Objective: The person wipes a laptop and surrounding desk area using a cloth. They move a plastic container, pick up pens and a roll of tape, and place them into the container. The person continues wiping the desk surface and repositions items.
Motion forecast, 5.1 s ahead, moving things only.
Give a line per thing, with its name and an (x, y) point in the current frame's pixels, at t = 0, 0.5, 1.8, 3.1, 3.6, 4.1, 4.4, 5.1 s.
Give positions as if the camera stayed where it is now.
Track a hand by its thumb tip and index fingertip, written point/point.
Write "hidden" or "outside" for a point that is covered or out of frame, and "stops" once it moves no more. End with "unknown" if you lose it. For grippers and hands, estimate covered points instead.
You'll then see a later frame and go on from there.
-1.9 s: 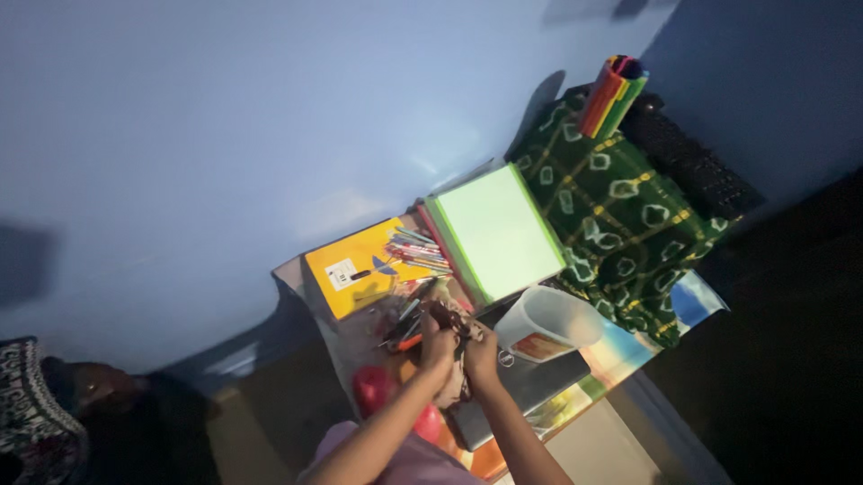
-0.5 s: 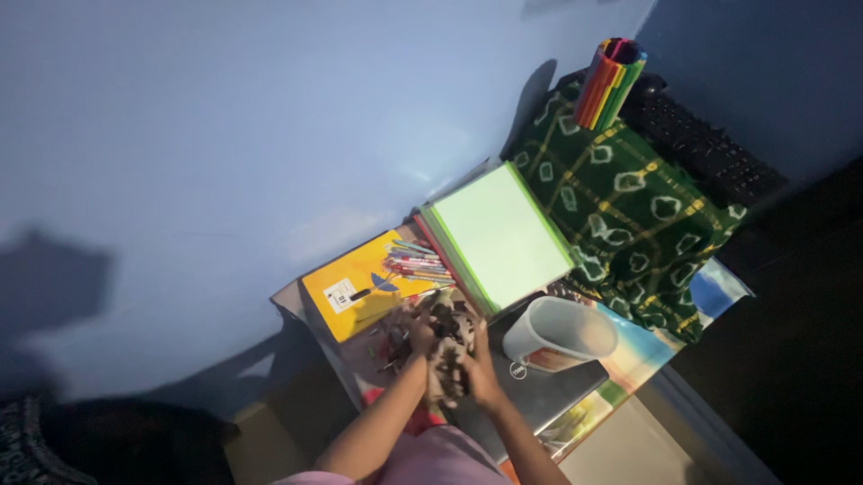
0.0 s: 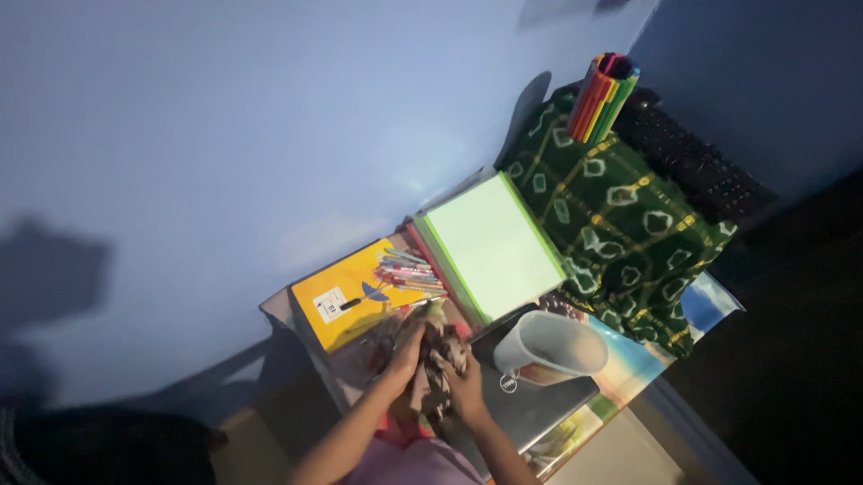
brown and beige patterned cloth: (437, 364) (451, 366) (448, 374) (458, 373) (452, 359) (449, 363) (447, 380) (448, 381)
left hand: (433, 332)/(438, 322) (405, 309)/(405, 293) (400, 307)/(401, 287) (409, 361)/(413, 354) (440, 395)/(440, 395) (414, 340)/(413, 323) (427, 331)/(428, 323) (426, 327)/(428, 322)
right hand: (439, 360)/(447, 339) (457, 360)/(458, 346) (451, 365)/(455, 347) (491, 353)/(471, 349) (445, 362)/(453, 335) (454, 357)/(447, 346) (441, 369)/(435, 356) (445, 363)/(438, 353)

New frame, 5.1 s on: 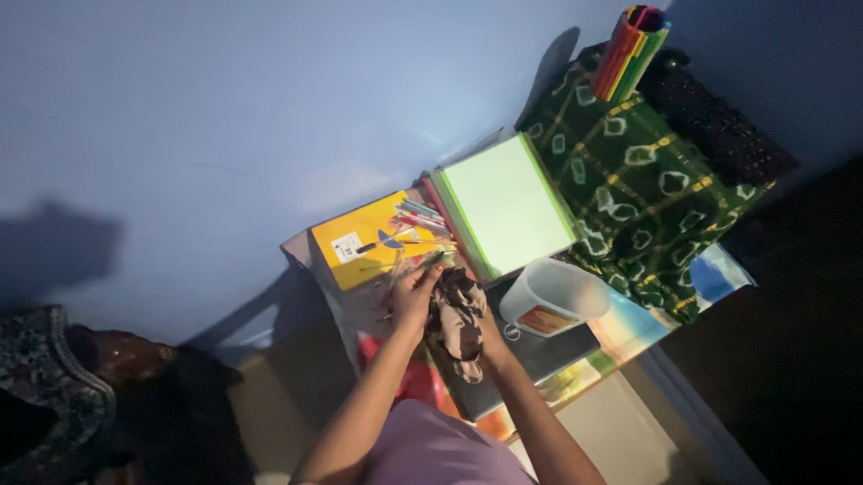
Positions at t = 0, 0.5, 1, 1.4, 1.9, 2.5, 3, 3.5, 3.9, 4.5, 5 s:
brown and beige patterned cloth: (458, 321) (456, 343) (445, 315) (445, 338) (460, 354) (464, 379) (473, 371) (473, 371) (468, 358) (468, 345) (480, 344)
silver-white pen: hidden (412, 269) (413, 261) (413, 254) (414, 245) (538, 269) hidden hidden hidden hidden hidden
left hand: (440, 269)/(443, 266) (383, 245)/(391, 241) (453, 262)/(462, 259) (428, 262)/(437, 264) (382, 216)/(393, 217) (555, 273)/(556, 263) (543, 273)/(542, 262) (540, 277)/(539, 266) (500, 268)/(505, 259) (404, 265)/(393, 251) (412, 272)/(408, 252)
right hand: (457, 303)/(450, 295) (462, 345)/(457, 326) (443, 313)/(455, 295) (439, 336)/(447, 319) (462, 354)/(473, 331) (448, 355)/(449, 327) (461, 349)/(469, 320) (467, 354)/(480, 328) (471, 350)/(486, 336) (475, 342)/(486, 322) (491, 341)/(499, 328)

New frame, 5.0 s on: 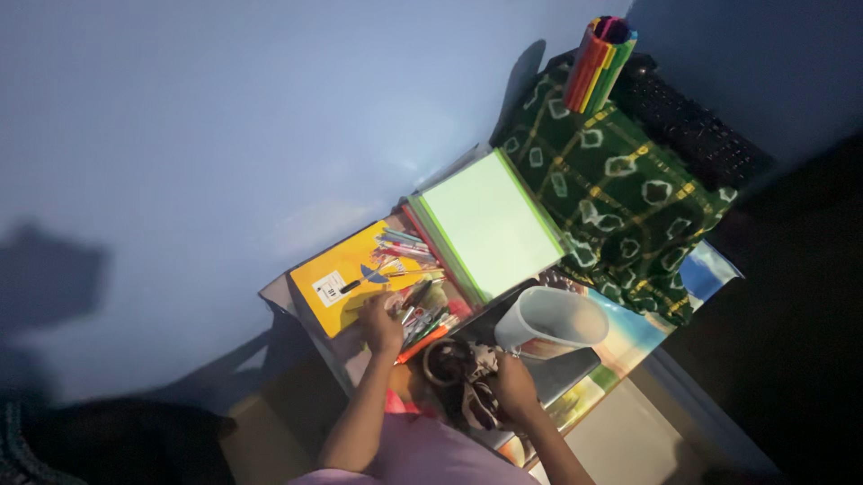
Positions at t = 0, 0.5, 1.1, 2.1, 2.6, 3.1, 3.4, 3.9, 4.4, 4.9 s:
brown and beige patterned cloth: (476, 384) (478, 383) (475, 371) (553, 346) (523, 415) (532, 442) (517, 434) (515, 450) (519, 434) (520, 440)
clear pen with red cap: hidden hidden hidden (450, 318) hidden hidden hidden (432, 332) (540, 323) hidden
left hand: (397, 314)/(390, 294) (387, 321)/(397, 304) (452, 346)/(457, 344) (443, 361)/(442, 347) (484, 392)/(485, 369) (504, 376)/(510, 361) (464, 361)/(463, 346) (390, 319)/(386, 303) (543, 314)/(542, 299) (549, 335)/(560, 317)
right hand: (487, 379)/(493, 363) (484, 377)/(493, 356) (482, 359)/(486, 341) (566, 340)/(564, 331) (529, 385)/(525, 359) (520, 415)/(524, 380) (514, 407)/(518, 370) (493, 431)/(493, 398) (509, 429)/(506, 393) (504, 430)/(509, 399)

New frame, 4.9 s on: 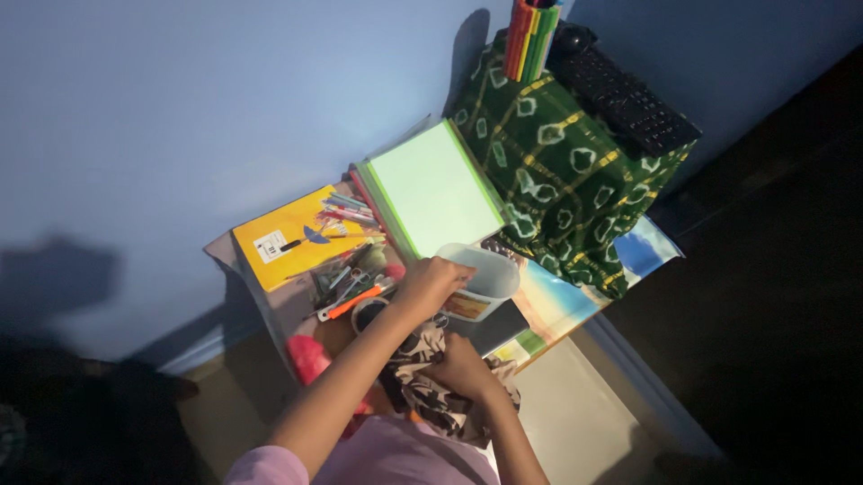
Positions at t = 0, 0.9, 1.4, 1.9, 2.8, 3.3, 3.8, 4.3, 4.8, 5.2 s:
brown and beige patterned cloth: (434, 381) (425, 378) (408, 353) (422, 341) (401, 331) (400, 340) (404, 333) (445, 305) (375, 352) (374, 360)
slim clear pen: hidden hidden hidden hidden (349, 262) (349, 278) (350, 297) (350, 317) hidden hidden
left hand: (465, 284)/(476, 268) (380, 303)/(383, 290) (340, 300)/(339, 282) (309, 285)/(310, 274) (333, 278)/(333, 271) (381, 326)/(387, 315) (369, 339)/(369, 331) (333, 341)/(338, 331) (354, 329)/(357, 320) (354, 293)/(360, 277)
right hand: (419, 371)/(430, 346) (416, 365)/(423, 345) (413, 337)/(420, 320) (435, 325)/(440, 308) (409, 307)/(411, 295) (411, 317)/(413, 307) (413, 300)/(411, 301) (468, 284)/(464, 284) (380, 323)/(380, 314) (370, 336)/(369, 318)

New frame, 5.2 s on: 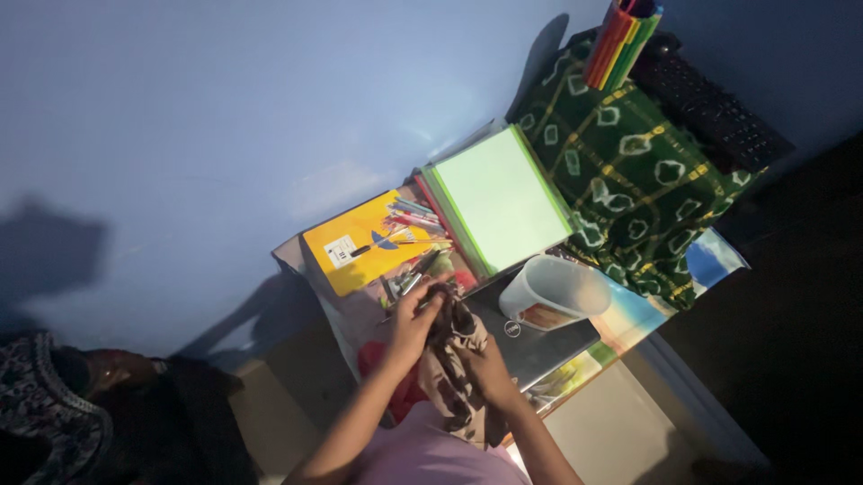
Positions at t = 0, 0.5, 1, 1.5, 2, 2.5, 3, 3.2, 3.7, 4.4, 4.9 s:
brown and beige patterned cloth: (456, 366) (469, 365) (480, 383) (501, 381) (505, 385) (502, 384) (512, 387) (501, 359) (457, 324) (472, 339) (481, 352)
left hand: (437, 299)/(442, 282) (439, 291)/(444, 290) (431, 221)/(436, 214) (572, 287)/(573, 281) (563, 288)/(558, 287) (524, 339)/(534, 309) (534, 342)/(548, 303) (516, 405)/(542, 338) (442, 315)/(439, 293) (479, 348)/(473, 332) (489, 354)/(463, 357)
right hand: (453, 342)/(449, 323) (477, 349)/(476, 320) (479, 362)/(484, 354) (493, 353)/(509, 343) (498, 353)/(513, 341) (507, 333)/(502, 319) (514, 331)/(514, 311) (513, 321)/(504, 311) (474, 330)/(480, 301) (485, 307)/(475, 314) (497, 322)/(492, 316)

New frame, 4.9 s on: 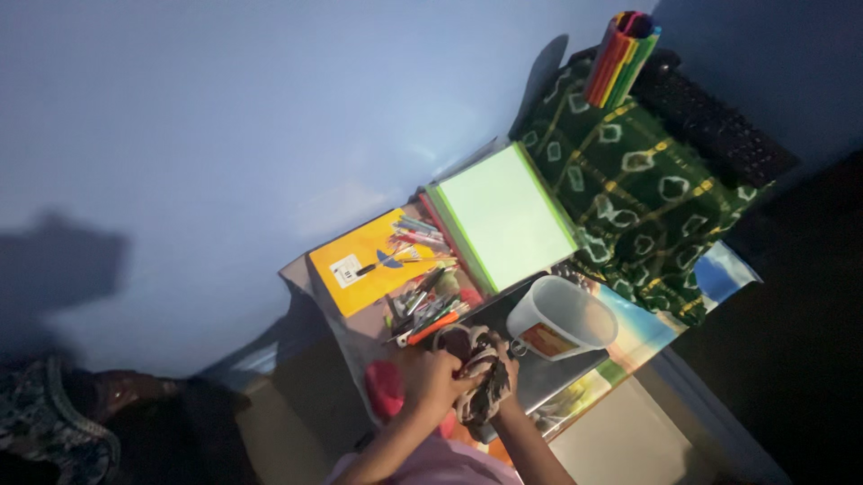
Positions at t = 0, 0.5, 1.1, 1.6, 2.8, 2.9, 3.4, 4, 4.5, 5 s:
brown and beige patterned cloth: (479, 375) (477, 359) (458, 319) (488, 309) (488, 317) (481, 326) (433, 300) (436, 313) (442, 311) (452, 318)
thin orange pencil: (429, 260) (429, 260) (429, 260) (431, 258) (429, 264) (442, 265) (476, 285) (403, 328) (396, 325) (398, 319)
left hand: (486, 378)/(459, 381) (470, 339)/(462, 312) (446, 310)/(448, 308) (427, 283)/(412, 271) (406, 281)/(403, 271) (407, 282)/(402, 274) (419, 330)/(416, 309) (398, 334)/(400, 324) (376, 328)/(379, 320) (361, 326)/(366, 320)
right hand: (495, 342)/(491, 336) (490, 329)/(506, 320) (443, 349)/(455, 289) (486, 334)/(497, 295) (486, 327)/(498, 304) (480, 334)/(491, 308) (430, 340)/(440, 285) (447, 328)/(447, 296) (444, 328)/(454, 286) (449, 314)/(458, 297)

